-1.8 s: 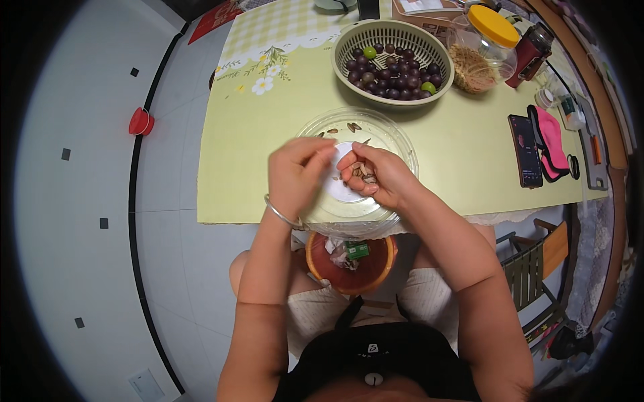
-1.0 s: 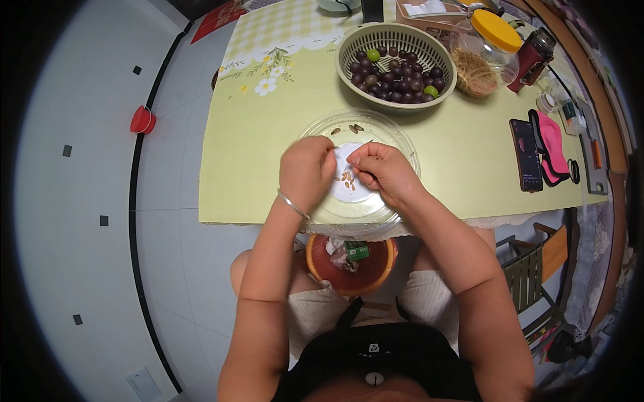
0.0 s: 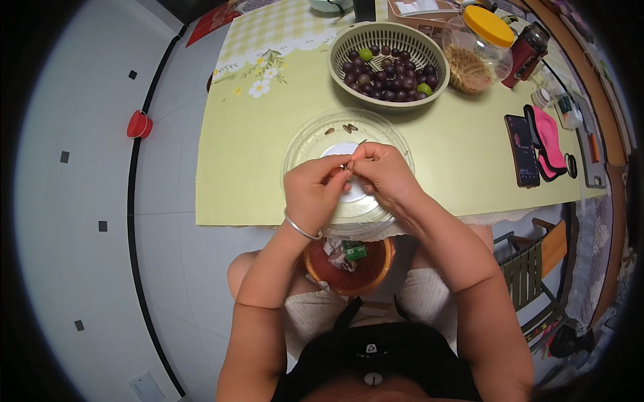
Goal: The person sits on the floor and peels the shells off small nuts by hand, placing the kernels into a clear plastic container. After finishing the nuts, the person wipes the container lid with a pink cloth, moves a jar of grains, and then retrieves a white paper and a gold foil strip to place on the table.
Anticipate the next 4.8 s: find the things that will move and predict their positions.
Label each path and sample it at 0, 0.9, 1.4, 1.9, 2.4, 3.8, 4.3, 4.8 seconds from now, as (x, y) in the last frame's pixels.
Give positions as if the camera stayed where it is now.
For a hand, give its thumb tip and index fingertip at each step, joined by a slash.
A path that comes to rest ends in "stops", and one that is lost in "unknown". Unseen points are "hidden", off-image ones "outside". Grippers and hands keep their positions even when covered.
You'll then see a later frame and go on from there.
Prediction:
handful of seed shells: hidden (363, 170) (362, 172) (357, 171) (388, 144) (371, 161) stops
left hand: (347, 172)/(346, 159) (341, 166)/(342, 159) (350, 175)/(352, 168) (337, 163)/(337, 160) (335, 177)/(335, 172) (321, 151)/(322, 147) (321, 152)/(322, 151) (343, 166)/(348, 154)
right hand: (349, 163)/(351, 166) (359, 154)/(353, 153) (358, 152)/(343, 153) (356, 152)/(341, 156) (384, 127)/(372, 128) (363, 140)/(352, 148) (354, 153)/(348, 154) (350, 159)/(351, 161)

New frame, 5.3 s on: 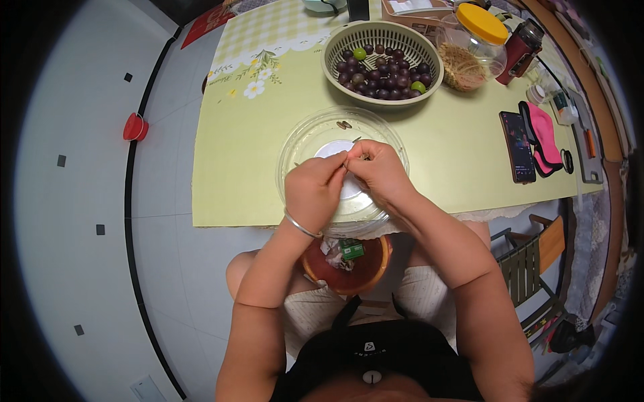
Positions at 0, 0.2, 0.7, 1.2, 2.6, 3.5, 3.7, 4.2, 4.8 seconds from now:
sunflower seed: (341, 125) (341, 125) (341, 125) (341, 125) hidden hidden hidden hidden (339, 160)
left hand: (342, 167)/(342, 157) (340, 168)/(338, 158) (333, 165)/(333, 160) (333, 169)/(334, 160) (326, 133)/(325, 130) (342, 169)/(343, 152) (343, 169)/(344, 150) (342, 168)/(345, 151) (334, 163)/(334, 155)
right hand: (345, 163)/(347, 165) (346, 163)/(347, 165) (355, 154)/(353, 151) (357, 146)/(352, 155) (356, 139)/(353, 142) (344, 161)/(346, 163) stops

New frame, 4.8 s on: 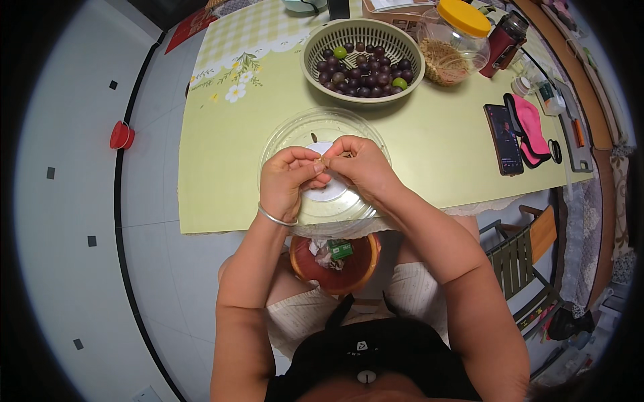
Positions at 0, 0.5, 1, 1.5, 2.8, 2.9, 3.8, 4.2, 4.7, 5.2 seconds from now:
sunflower seed: (314, 137) (314, 137) (314, 137) (314, 137) (312, 146) (312, 147) (324, 168) stops
left hand: (317, 163)/(317, 156) (321, 162)/(320, 157) (316, 161)/(317, 152) (317, 167)/(318, 158) (304, 141)/(307, 134) (306, 151)/(311, 137) (323, 175)/(321, 164) (318, 171)/(318, 164) (319, 170)/(321, 160) (313, 165)/(319, 157)
right hand: (325, 161)/(329, 162) (328, 156)/(327, 155) (328, 154)/(327, 155) (324, 163)/(325, 163) (340, 138)/(335, 139) (329, 152)/(327, 151) (323, 169)/(329, 170) (322, 168)/(327, 166) (325, 164)/(327, 166) (330, 161)/(328, 163)

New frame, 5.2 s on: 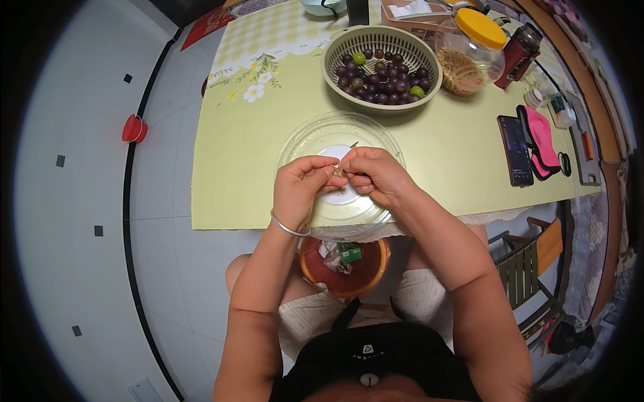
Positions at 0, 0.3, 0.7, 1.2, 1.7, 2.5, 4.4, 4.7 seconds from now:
left hand: (330, 168)/(336, 161) (334, 172)/(335, 165) (335, 176)/(335, 171) (334, 175)/(328, 171) (335, 172)/(331, 169) (339, 181)/(337, 178) (328, 187)/(327, 188) (332, 185)/(330, 181)
right hand: (346, 165)/(344, 166) (343, 167)/(344, 168) (341, 174)/(341, 173) (340, 174)/(340, 174) (335, 171)/(339, 171) (360, 146)/(359, 150) (344, 207)/(347, 205) (348, 191)/(348, 184)

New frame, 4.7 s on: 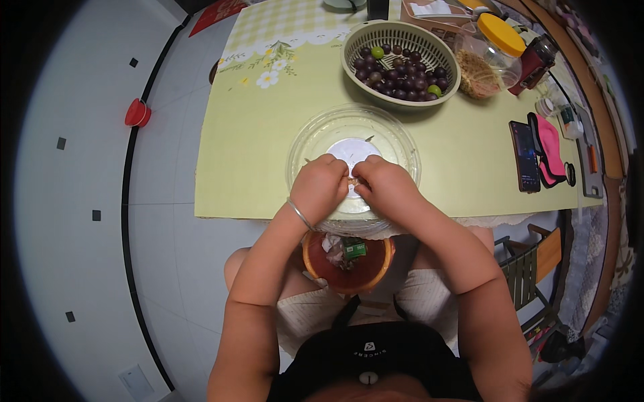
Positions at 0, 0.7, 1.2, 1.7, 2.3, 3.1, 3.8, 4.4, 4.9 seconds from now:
handful of peeled kernels: (353, 182) hidden hidden hidden (364, 172) (378, 164) (375, 163) (381, 159) (379, 159)
left hand: (343, 178)/(342, 174) (346, 179)/(344, 176) (343, 173)/(343, 171) (346, 162)/(345, 157) (354, 170)/(362, 159) (329, 172)/(331, 175) (339, 185)/(343, 179) (327, 174)/(333, 171) (335, 182)/(337, 180)
right hand: (359, 185)/(360, 178) (358, 183)/(358, 178) (353, 177)/(358, 173) (354, 159)/(352, 164) (361, 147)/(355, 163) (368, 145)/(363, 155) (369, 144)/(360, 153) (374, 142)/(365, 148) (378, 139)/(363, 140)

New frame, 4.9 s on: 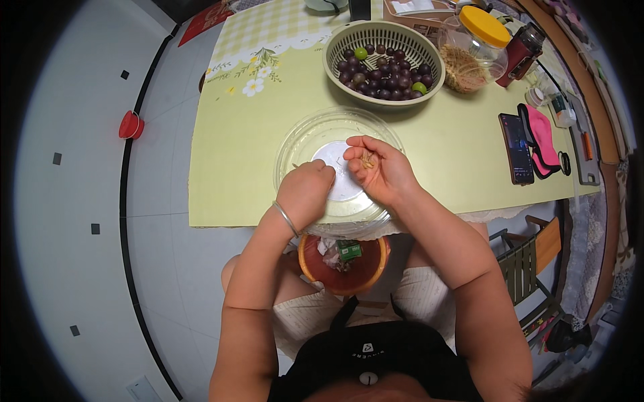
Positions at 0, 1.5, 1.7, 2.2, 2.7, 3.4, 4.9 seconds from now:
clear round plastic lid: (341, 171) (341, 171) (341, 171) (341, 171) (341, 171) (341, 171) (338, 192)
handful of peeled kernels: (367, 161) (370, 168) (367, 171) (367, 174) (369, 175) hidden hidden
left hand: (324, 186)/(326, 183) (310, 164)/(309, 163) (316, 171)/(318, 166) (340, 192)/(351, 174) (268, 161)/(273, 147) (264, 153)/(266, 144) (272, 204)/(269, 198)
right hand: (364, 140)/(349, 143) (364, 142)/(338, 128) (357, 149)/(335, 129) (360, 141)/(334, 130) (360, 140)/(333, 128) outside (400, 211)/(404, 204)

